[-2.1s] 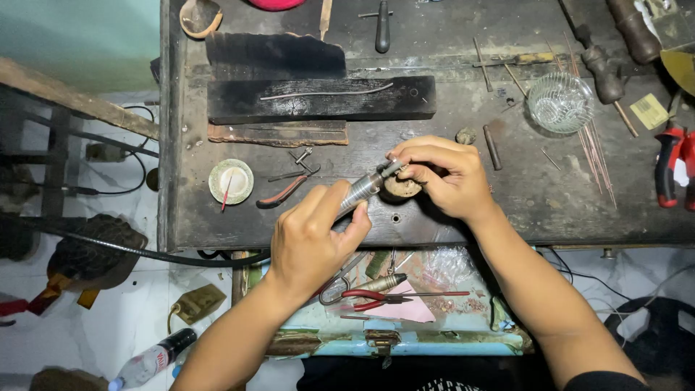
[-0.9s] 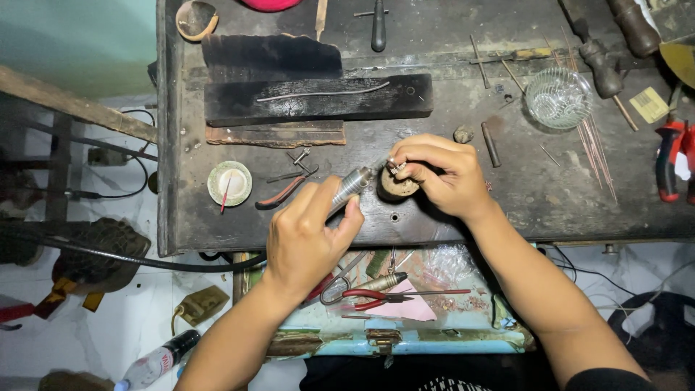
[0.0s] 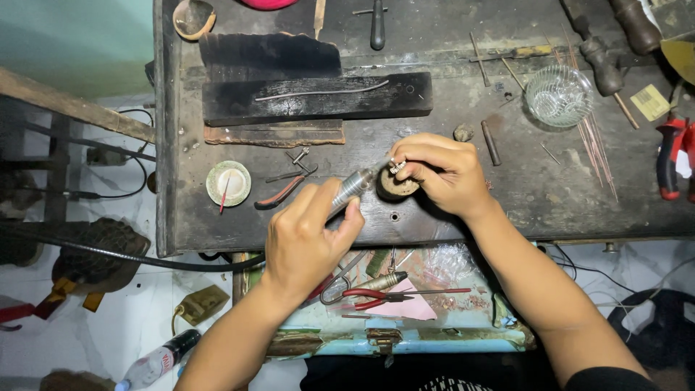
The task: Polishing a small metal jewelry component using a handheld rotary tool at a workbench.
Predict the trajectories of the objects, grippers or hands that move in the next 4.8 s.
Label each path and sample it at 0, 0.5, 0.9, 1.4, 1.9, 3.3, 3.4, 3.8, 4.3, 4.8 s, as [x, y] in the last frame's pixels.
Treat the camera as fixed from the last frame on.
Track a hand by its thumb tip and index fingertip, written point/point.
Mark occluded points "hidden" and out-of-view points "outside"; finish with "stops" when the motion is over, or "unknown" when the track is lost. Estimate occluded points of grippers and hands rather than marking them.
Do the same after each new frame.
small metal jewelry piece: [396, 166] [396, 166] [397, 165] [397, 167] [394, 167] [391, 166] [390, 166] [390, 167] [393, 159] [408, 154]
right hand: [396, 168]/[394, 165] [395, 169]/[393, 165] [394, 169]/[393, 166] [394, 170]/[391, 168] [393, 169]/[391, 169] [393, 173]/[396, 173] [393, 172]/[396, 172] [393, 172]/[395, 172] [393, 165]/[394, 157] [417, 152]/[405, 146]

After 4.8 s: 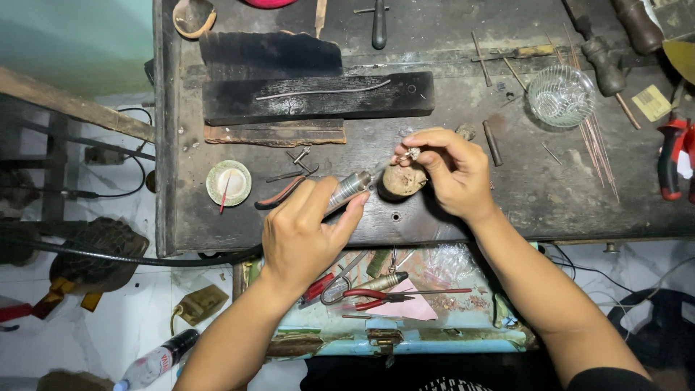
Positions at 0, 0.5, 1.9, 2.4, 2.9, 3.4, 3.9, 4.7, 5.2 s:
silver rotary tool handpiece: [344, 191] [352, 189] [355, 195] [341, 186] [340, 182] [351, 181] [360, 188] [351, 182] [354, 186]
small metal jewelry piece: [410, 154] [405, 160] [403, 163] [403, 160] [409, 156] [401, 164] [400, 167] stops
left hand: [363, 198]/[338, 189] [368, 197]/[343, 187] [373, 203]/[350, 195] [357, 193]/[337, 180] [349, 190]/[335, 174] [356, 193]/[346, 170] [363, 202]/[355, 179] [356, 194]/[346, 170] [360, 198]/[351, 177]
right hand: [420, 153]/[408, 146] [414, 154]/[399, 151] [411, 157]/[398, 153] [405, 160]/[406, 154] [392, 166]/[414, 157] [399, 163]/[399, 160] [399, 167]/[402, 170] [400, 165]/[397, 162] [399, 167]/[399, 167]

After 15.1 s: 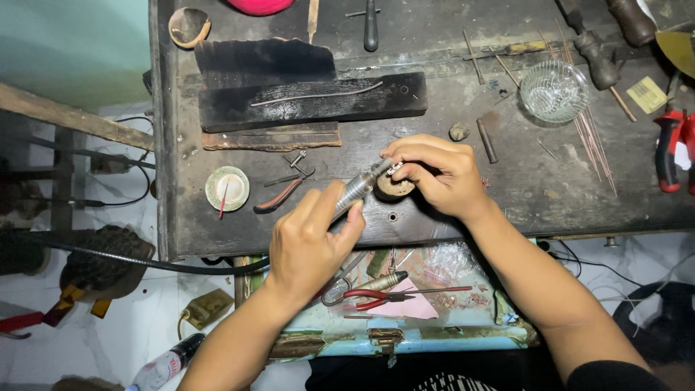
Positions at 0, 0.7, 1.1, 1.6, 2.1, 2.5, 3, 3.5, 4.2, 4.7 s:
silver rotary tool handpiece: [350, 193] [345, 189] [344, 190] [347, 192] [335, 184] [344, 191] [351, 195] stops
left hand: [356, 205]/[346, 188] [352, 200]/[340, 184] [353, 201]/[341, 185] [355, 204]/[343, 186] [342, 192]/[333, 179] [351, 204]/[340, 187] [355, 208]/[344, 189] stops

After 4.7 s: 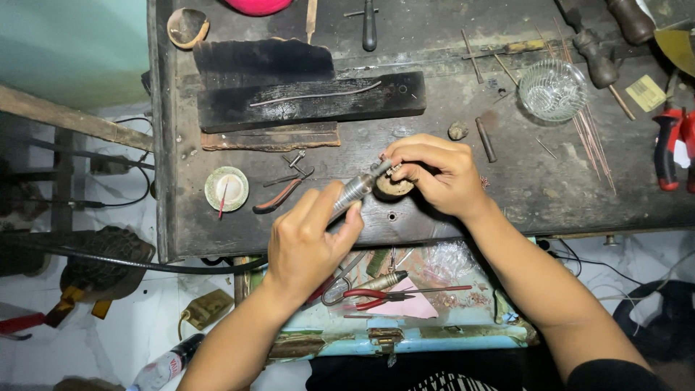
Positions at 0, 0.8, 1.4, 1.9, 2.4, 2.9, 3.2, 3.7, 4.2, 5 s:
silver rotary tool handpiece: [350, 193] [341, 193] [347, 192] [350, 193] [349, 193] [350, 192] [349, 193] [350, 193] [342, 192] [336, 183]
small metal jewelry piece: [393, 168] [399, 156] [403, 156] [399, 160] [399, 161] [399, 163] [398, 163] [399, 163] [396, 160] [401, 149]
left hand: [354, 207]/[344, 190] [359, 200]/[337, 188] [364, 202]/[342, 188] [365, 201]/[346, 189] [365, 201]/[344, 190] [367, 201]/[346, 189] [366, 201]/[345, 189] [368, 202]/[344, 191] [360, 199]/[337, 188] [346, 192]/[331, 177]
right hand: [390, 169]/[391, 167] [402, 158]/[394, 142] [398, 159]/[394, 146] [394, 161]/[392, 154] [395, 160]/[392, 154] [397, 163]/[393, 155] [398, 163]/[394, 155] [397, 164]/[393, 154] [396, 164]/[396, 152] [393, 164]/[404, 155]

